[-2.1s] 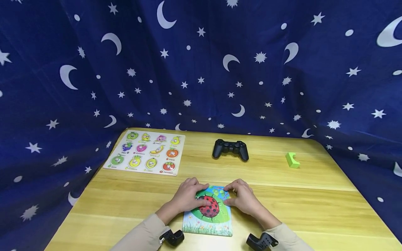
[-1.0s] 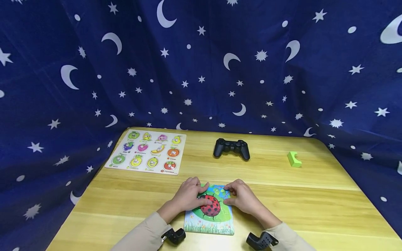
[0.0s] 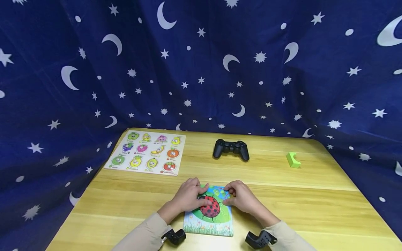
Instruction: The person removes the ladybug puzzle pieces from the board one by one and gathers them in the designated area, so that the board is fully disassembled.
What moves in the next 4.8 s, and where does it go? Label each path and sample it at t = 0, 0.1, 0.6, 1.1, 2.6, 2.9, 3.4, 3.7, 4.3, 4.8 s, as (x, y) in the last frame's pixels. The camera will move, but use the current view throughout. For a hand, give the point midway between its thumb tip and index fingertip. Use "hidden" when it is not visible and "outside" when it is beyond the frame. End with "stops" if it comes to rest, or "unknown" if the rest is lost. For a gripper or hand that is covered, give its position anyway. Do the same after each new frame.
blue and green corner puzzle piece: (221, 195) (221, 195) (221, 195) (221, 195) (221, 194) (221, 193) (221, 193) (221, 193) (259, 185) (278, 191)
right hand: (229, 201) (228, 201) (229, 198) (229, 199) (229, 197) (227, 197) (228, 197) (228, 197) (267, 188) (287, 193)

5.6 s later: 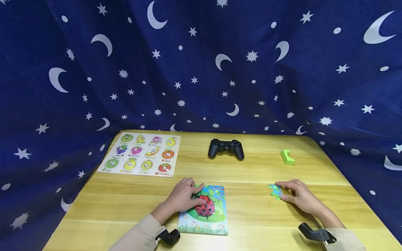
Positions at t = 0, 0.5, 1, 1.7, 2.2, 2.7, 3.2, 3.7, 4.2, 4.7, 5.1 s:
blue, green and red puzzle piece: (205, 192) (205, 192) (205, 192) (205, 192) (202, 189) (202, 188) (201, 190) (201, 189) (267, 179) (255, 188) (256, 189)
left hand: (209, 196) (207, 193) (207, 195) (201, 192) stops
right hand: (284, 192) (269, 185) (213, 198) (212, 199) (212, 199) (210, 197) (209, 194) (210, 193) (274, 185) (267, 191) (266, 191)

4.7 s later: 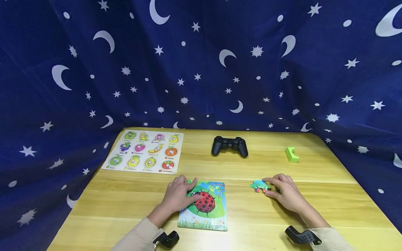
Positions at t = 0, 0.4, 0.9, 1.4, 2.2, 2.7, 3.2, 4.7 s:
left hand: (204, 191) (203, 191) (203, 191) (204, 191) (203, 191) (203, 191) (202, 190) (191, 190)
right hand: (271, 189) (270, 190) (273, 192) (278, 191) (278, 189) (270, 192) (226, 189) (197, 192)

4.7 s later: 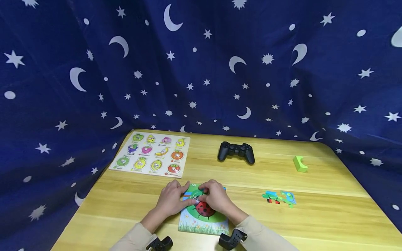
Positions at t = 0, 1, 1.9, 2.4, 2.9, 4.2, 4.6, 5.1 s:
green corner puzzle piece: (194, 191) (195, 190) (195, 192) (205, 185) (271, 187) (251, 194) stops
right hand: (202, 196) (201, 193) (199, 194) (214, 188) (279, 188) (259, 195) stops

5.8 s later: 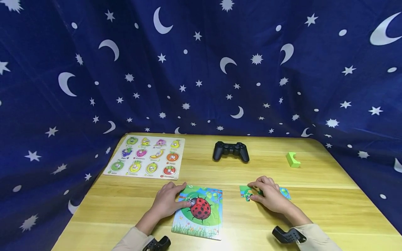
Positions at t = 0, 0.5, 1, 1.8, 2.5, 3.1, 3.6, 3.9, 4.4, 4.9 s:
left hand: (192, 197) (192, 197) (192, 197) (206, 212) stops
right hand: (254, 194) (255, 193) (224, 207) (216, 213) stops

